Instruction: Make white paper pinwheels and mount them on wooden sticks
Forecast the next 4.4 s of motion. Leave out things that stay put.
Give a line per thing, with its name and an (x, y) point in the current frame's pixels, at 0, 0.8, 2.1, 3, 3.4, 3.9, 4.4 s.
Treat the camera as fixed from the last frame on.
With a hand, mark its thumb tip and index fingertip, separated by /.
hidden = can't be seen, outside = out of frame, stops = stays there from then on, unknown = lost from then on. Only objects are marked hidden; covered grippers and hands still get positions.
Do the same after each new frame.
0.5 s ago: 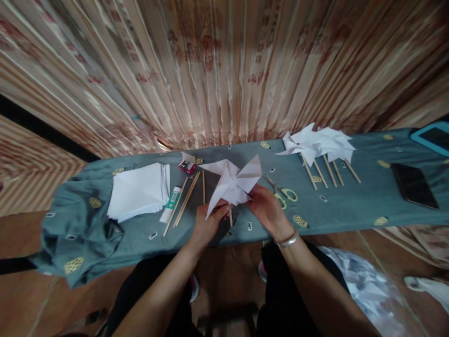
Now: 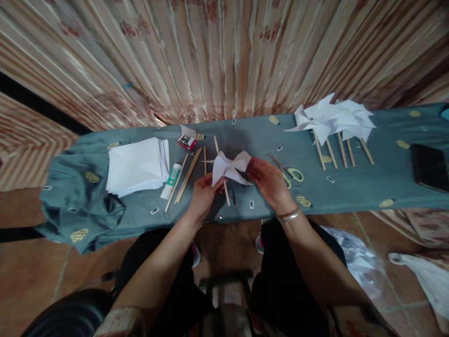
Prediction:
wooden stick: (222, 173) (202, 173) (193, 164) (226, 178) (221, 180) (210, 163) (211, 163)
left hand: (228, 177)/(225, 179) (208, 180)/(206, 176) (206, 182)/(205, 178) (219, 187)/(224, 184) (219, 184)/(221, 186) (213, 171)/(215, 171) (218, 169)/(220, 168)
right hand: (255, 162)/(253, 161) (221, 220)/(216, 219) (238, 172)/(237, 169) (233, 181)/(227, 182) (231, 178)/(227, 179) (223, 174)/(219, 170) (219, 169)/(219, 169)

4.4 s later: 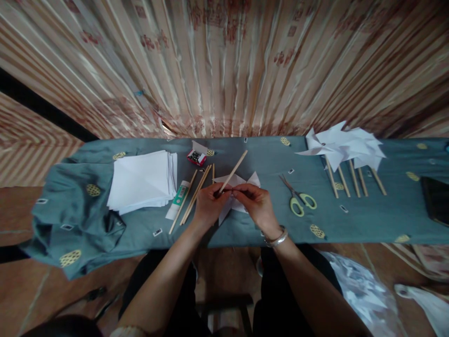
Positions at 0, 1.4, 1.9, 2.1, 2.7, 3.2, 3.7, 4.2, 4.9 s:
white paper pinwheel: (236, 191) (244, 193) (257, 195) (254, 198) (246, 196) (248, 199) stops
wooden stick: (224, 184) (218, 185) (219, 199) (215, 212) hidden hidden hidden hidden hidden
small metal thumbtack: hidden hidden hidden hidden (270, 189) (251, 200) stops
left hand: (231, 192)/(234, 190) (223, 193)/(224, 189) (234, 187)/(253, 198) (251, 202)/(252, 199) (249, 200)/(245, 198) (251, 200)/(249, 200) (253, 202)/(250, 203) stops
right hand: (233, 192)/(233, 191) (260, 186)/(259, 188) (279, 189)/(279, 188) (276, 194)/(277, 194) (273, 193)/(272, 192) (257, 203)/(254, 206) (256, 204)/(254, 206) (256, 204)/(255, 205) (256, 203)/(256, 201)

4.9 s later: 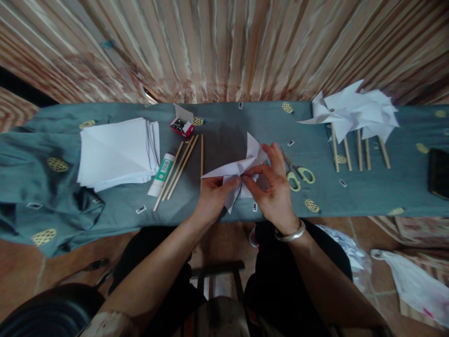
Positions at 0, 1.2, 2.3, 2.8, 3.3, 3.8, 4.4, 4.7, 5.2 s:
white paper pinwheel: (239, 174) (247, 170) (196, 191) (215, 187) (248, 192) (264, 191) stops
wooden stick: hidden (205, 202) (211, 155) stops
wooden stick: (178, 168) (178, 168) (194, 146) (190, 135) (244, 169) (259, 170) stops
left hand: (243, 179)/(243, 175) (207, 160)/(215, 157) (187, 154)/(191, 154) (195, 143)/(192, 141) (239, 184)/(233, 179) (247, 186)/(236, 186) (248, 191)/(233, 182) (246, 190)/(233, 185) (245, 191)/(237, 183)
right hand: (246, 177)/(246, 175) (247, 174)/(251, 171) (196, 191)/(197, 192) (216, 190)/(218, 188) (258, 200)/(249, 182) (274, 196)/(269, 177) (278, 196)/(273, 179) (275, 196)/(268, 179) (273, 193)/(271, 180)

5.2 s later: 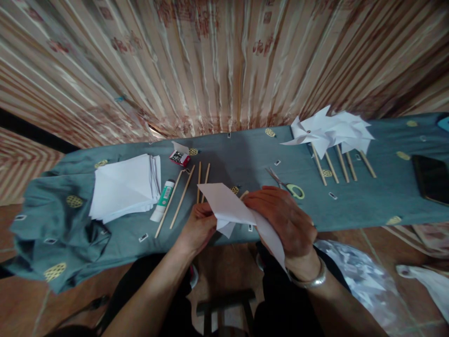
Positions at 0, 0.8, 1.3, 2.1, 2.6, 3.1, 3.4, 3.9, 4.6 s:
white paper pinwheel: (243, 214) (242, 193) (241, 195) (238, 198) (237, 202) (229, 216) (227, 218) (218, 227) (219, 222)
wooden stick: (242, 196) hidden hidden (210, 251) (225, 235) (221, 251) (219, 255) (212, 273) (216, 260)
small metal thumbtack: hidden (241, 193) (240, 195) hidden hidden hidden hidden (219, 225) hidden
left hand: (232, 215)/(226, 207) (231, 213)/(228, 212) (233, 215)/(227, 215) (210, 196)/(229, 206) (238, 241)/(234, 232) (225, 257)/(233, 250) (225, 261)/(232, 253) (223, 260)/(225, 258) (220, 252)/(226, 254)
right hand: (252, 216)/(246, 206) (244, 195)/(246, 193) (241, 197)/(242, 192) (238, 199)/(239, 195) (238, 204)/(240, 199) (229, 217)/(228, 205) (228, 221)/(226, 208) (221, 227)/(221, 219) (218, 225)/(220, 216)

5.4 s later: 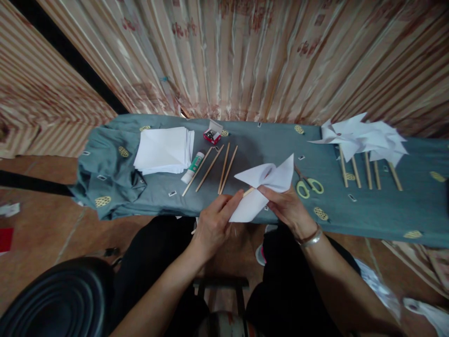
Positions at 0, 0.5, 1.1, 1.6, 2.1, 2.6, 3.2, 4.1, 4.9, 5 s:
white paper pinwheel: (260, 185) (253, 183) (250, 184) (253, 188) (252, 201) (255, 204) (253, 203) (255, 190) (260, 198) (258, 198)
wooden stick: (244, 195) (237, 195) hidden hidden (253, 189) (253, 189) (253, 190) hidden hidden hidden
left hand: (235, 214)/(243, 192) (233, 209)/(244, 194) (245, 206)/(244, 211) (227, 202)/(238, 216) (236, 204)/(239, 214) unknown
right hand: (256, 190)/(256, 178) (251, 186)/(252, 181) (248, 185)/(251, 180) (256, 189)/(255, 176) (264, 202)/(258, 191) (265, 203)/(262, 192) (267, 201)/(261, 192) (256, 192)/(257, 179) (262, 200)/(261, 191) (259, 200)/(257, 192)

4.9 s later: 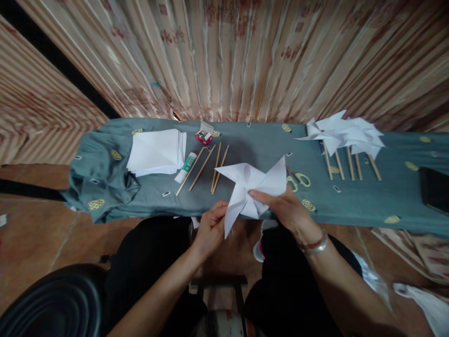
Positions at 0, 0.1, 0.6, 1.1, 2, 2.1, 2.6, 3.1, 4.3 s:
white paper pinwheel: (249, 192) (248, 193) (236, 197) (233, 197) stops
left hand: (238, 214)/(243, 222) (239, 215)/(242, 223) (238, 218)/(235, 219) (236, 221)/(235, 216) (237, 219)/(235, 215) (237, 220)/(235, 216) (237, 218)/(233, 218) stops
right hand: (250, 193)/(250, 186) (249, 194)/(247, 187) (236, 199)/(238, 195) (234, 199)/(236, 194) (234, 198)/(236, 195) (234, 198)/(235, 195) (234, 199)/(234, 195) (232, 198)/(234, 194) (233, 196)/(235, 165)

